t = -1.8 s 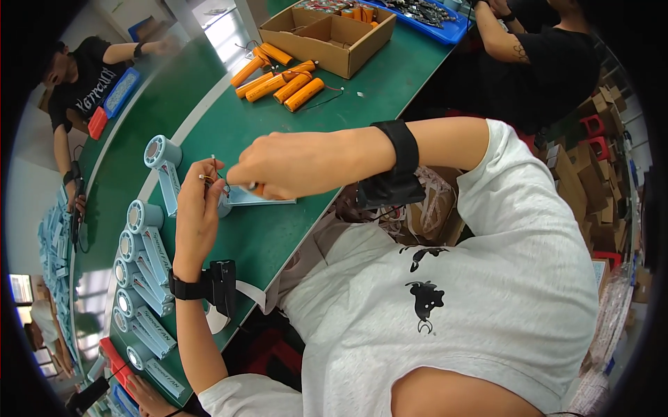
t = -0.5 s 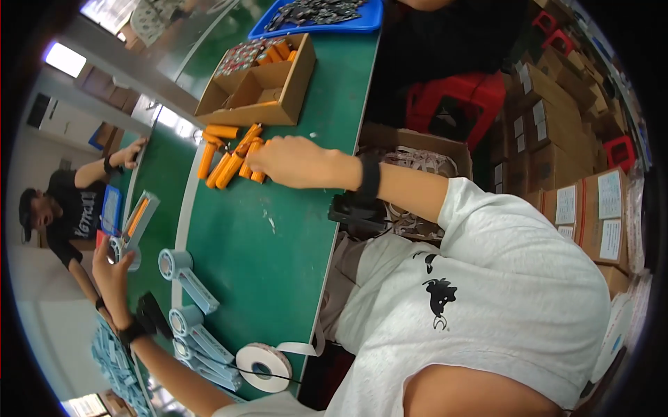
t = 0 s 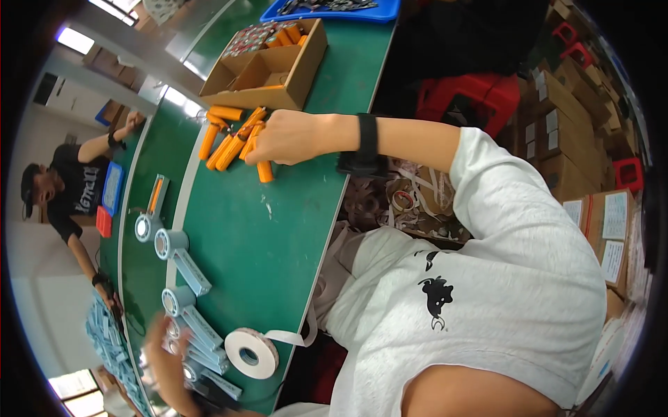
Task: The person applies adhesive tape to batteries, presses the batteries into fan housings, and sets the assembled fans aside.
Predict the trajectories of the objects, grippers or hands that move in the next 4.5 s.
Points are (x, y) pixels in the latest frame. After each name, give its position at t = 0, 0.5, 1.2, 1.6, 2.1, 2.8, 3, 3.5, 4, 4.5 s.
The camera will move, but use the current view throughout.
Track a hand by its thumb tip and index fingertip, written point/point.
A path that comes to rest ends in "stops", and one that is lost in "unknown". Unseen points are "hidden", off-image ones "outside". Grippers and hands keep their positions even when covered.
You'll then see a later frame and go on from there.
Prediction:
white adhesive tape roll: (250, 352) (251, 358) (172, 302) (167, 330) (182, 302) (185, 285) (234, 253) (244, 214) stops
light blue fan housing: (179, 257) (179, 257) (179, 257) (179, 257) (179, 257) (179, 257) (179, 257) (178, 262) (234, 288) (240, 286)
orange battery with wires: (264, 167) (266, 201) (244, 255) (270, 288) (196, 285) (191, 238) (234, 71) (238, 208) (272, 267) (246, 282)
left hand: (192, 334)/(163, 314) (281, 360)/(252, 359) (202, 291)/(176, 295) (188, 307)/(165, 313) (219, 292)/(182, 295) (226, 276)/(193, 277) (266, 264)/(238, 254) (177, 252)/(158, 240) (236, 300)/(211, 286) (239, 292)/(233, 290)
right hand: (279, 160)/(275, 160) (269, 208)/(262, 192) (244, 280)/(225, 257) (270, 306)/(274, 290) (191, 288)/(192, 273) (172, 223)/(175, 224) (235, 60)/(228, 63) (241, 201)/(227, 180) (276, 265)/(251, 243) (261, 278)/(247, 276)

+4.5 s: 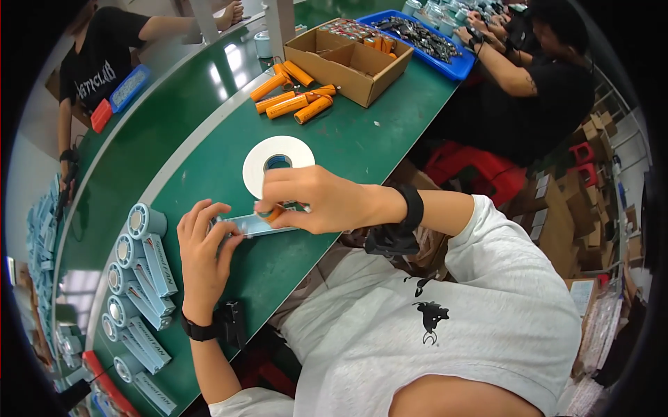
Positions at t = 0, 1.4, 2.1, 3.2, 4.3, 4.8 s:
white adhesive tape roll: (278, 166) (278, 166) (278, 166) (176, 191) (143, 217) (169, 205)
light blue fan housing: (245, 226) (254, 235) (297, 54) stops
orange battery with wires: (274, 216) (236, 222) hidden (292, 55) stops
orange battery with wires: (313, 108) (313, 108) (308, 109) (325, 193) (290, 243) (298, 201)
left hand: (231, 236)/(227, 230) (211, 238)/(211, 199) (182, 156)/(185, 116) (197, 223)/(172, 196) (180, 218)/(141, 202) (205, 220)/(180, 201)
right hand: (279, 225)/(269, 214) (235, 222)/(227, 208) (303, 120)/(301, 119) (305, 211)/(286, 206) (276, 260)/(277, 245) (271, 180)/(248, 196)

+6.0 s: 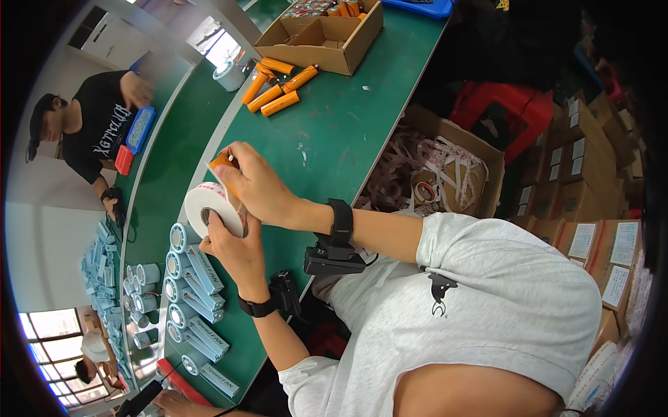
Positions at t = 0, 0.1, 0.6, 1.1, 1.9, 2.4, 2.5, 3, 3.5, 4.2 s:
white adhesive tape roll: (214, 212) (214, 210) (247, 197) (242, 184) stops
light blue fan housing: (192, 251) (192, 251) (192, 251) (192, 251) (243, 262) (234, 266) (234, 260) (234, 262) (234, 253) (185, 136)
orange battery with wires: (227, 173) (231, 169) (261, 98) (284, 126) (251, 250) (254, 250) (255, 251) (257, 251) (266, 248) hidden
orange battery with wires: hidden hidden hidden hidden (274, 107) (274, 107) (274, 107) (274, 107) (274, 107) (289, 110)
left hand: (252, 213)/(214, 206) (253, 213)/(217, 206) (271, 213)/(248, 198) (196, 223)/(172, 202) (252, 271)/(241, 257) (253, 260)/(246, 257) (253, 258)/(247, 256) (240, 256)/(235, 257) (251, 266)/(221, 238) (185, 154)/(167, 144)
right hand: (219, 167)/(224, 161) (221, 158)/(225, 155) (261, 71)/(259, 74) (278, 118)/(267, 97) (253, 250)/(233, 240) (271, 249)/(266, 247) (274, 246)/(269, 242) (260, 248)/(255, 245) (271, 249)/(244, 250) (285, 135)/(289, 126)

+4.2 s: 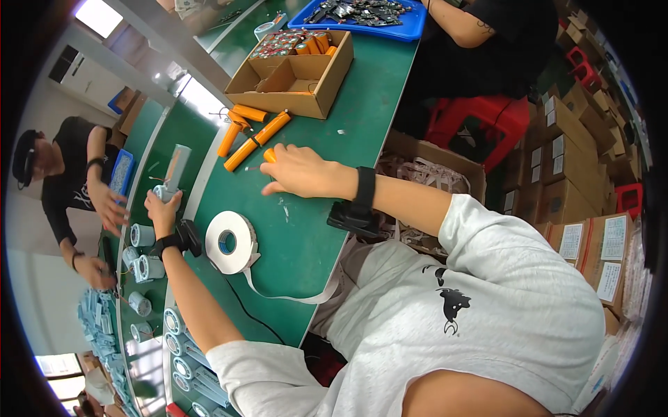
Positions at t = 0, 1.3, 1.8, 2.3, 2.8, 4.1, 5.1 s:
white adhesive tape roll: (231, 242) (183, 280) (196, 271) (233, 260) (241, 260) stops
light blue fan housing: (170, 180) (199, 138) (199, 138) (199, 138) (199, 138) hidden hidden
light blue fan housing: (177, 323) (177, 323) (177, 323) (177, 323) (189, 319) (223, 340) (138, 245)
orange battery with wires: (271, 156) (288, 244) (203, 239) (240, 87) (241, 252) (227, 343) (140, 230)
left hand: (172, 198)/(152, 187) (217, 278)/(184, 267) (230, 265)/(198, 264) (262, 261)/(247, 262) (196, 316)/(174, 291) (216, 313)/(213, 306) (141, 259)/(120, 244)
right hand: (269, 182)/(272, 172) (270, 255)/(264, 249) (195, 248)/(193, 236) (251, 48)/(230, 55) (259, 228)/(222, 213) (245, 304)/(244, 300) (249, 144)/(253, 142)

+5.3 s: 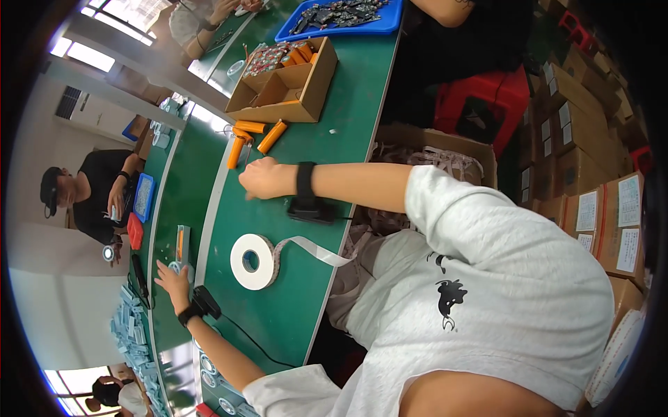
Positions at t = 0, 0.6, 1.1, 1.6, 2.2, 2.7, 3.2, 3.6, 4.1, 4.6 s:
white adhesive tape roll: (255, 262) (242, 260) (203, 282) (196, 290) (197, 296) (211, 284) (254, 249) (241, 255) stops
light blue fan housing: (181, 259) (196, 182) stops
light blue fan housing: (213, 339) (213, 339) (213, 339) (213, 339) (213, 339) (213, 339) (213, 339) (214, 337) (258, 322) (260, 319)
orange battery with wires: (179, 244) (185, 215) (185, 215) (185, 215) (185, 215) (185, 215) hidden hidden hidden hidden
orange battery with wires: (262, 172) (281, 220) (269, 227) (218, 188) (262, 279) (200, 260) (199, 132) (243, 247) (257, 289) (270, 309)
left hand: (180, 272)/(158, 260) (265, 275)/(239, 261) (234, 283)/(204, 282) (229, 290)/(200, 288) (226, 289)/(197, 295) (248, 281)/(217, 278) (277, 265)/(262, 253) (215, 329)/(194, 318) (261, 331)/(247, 319) (263, 319)/(258, 315)
right hand: (253, 192)/(251, 183) (279, 247)/(280, 237) (274, 255)/(275, 248) (220, 216)/(217, 206) (257, 281)/(256, 279) (200, 269)/(198, 259) (202, 111)/(196, 108) (236, 245)/(209, 229) (267, 297)/(241, 293) (285, 312)/(258, 310)

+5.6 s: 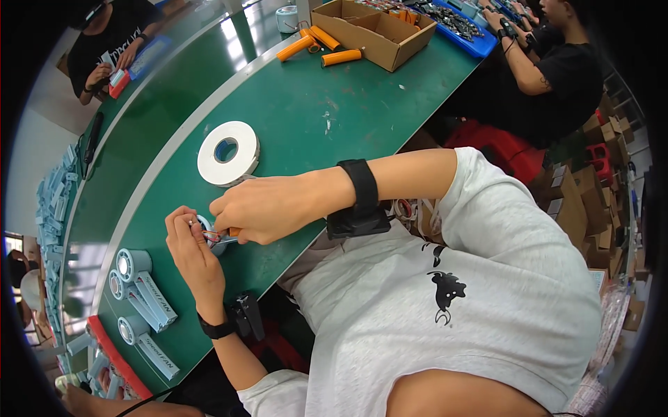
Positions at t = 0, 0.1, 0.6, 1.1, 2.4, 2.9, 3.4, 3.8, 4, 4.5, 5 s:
light blue fan housing: (217, 236) (216, 236) (225, 227) (227, 232) (135, 102) (285, 25) stops
orange battery with wires: (235, 231) (236, 229) (244, 218) (257, 220) (152, 75) (306, 13) stops
orange battery with wires: (341, 57) (341, 57) (341, 57) (341, 57) (341, 60) (338, 102) (307, 159) (294, 165) (300, 147) (333, 188) (309, 166)
left hand: (193, 221)/(196, 220) (192, 224)/(196, 225) (195, 223)/(202, 226) (192, 227)/(201, 231) (116, 150)/(106, 127) (221, 129)/(213, 89) (214, 164)/(193, 131) (262, 155)/(254, 134) (263, 144)/(267, 133) (262, 111)/(273, 116) (222, 189)/(223, 145)
right hand: (248, 238)/(235, 231) (253, 242)/(239, 233) (249, 227)/(247, 221) (234, 229)/(227, 227) (341, 66)/(343, 66) (336, 114)/(321, 96) (293, 139)/(270, 155) (293, 136)/(269, 167) (296, 142)/(276, 170) (338, 202)/(276, 176) (292, 183)/(291, 159)

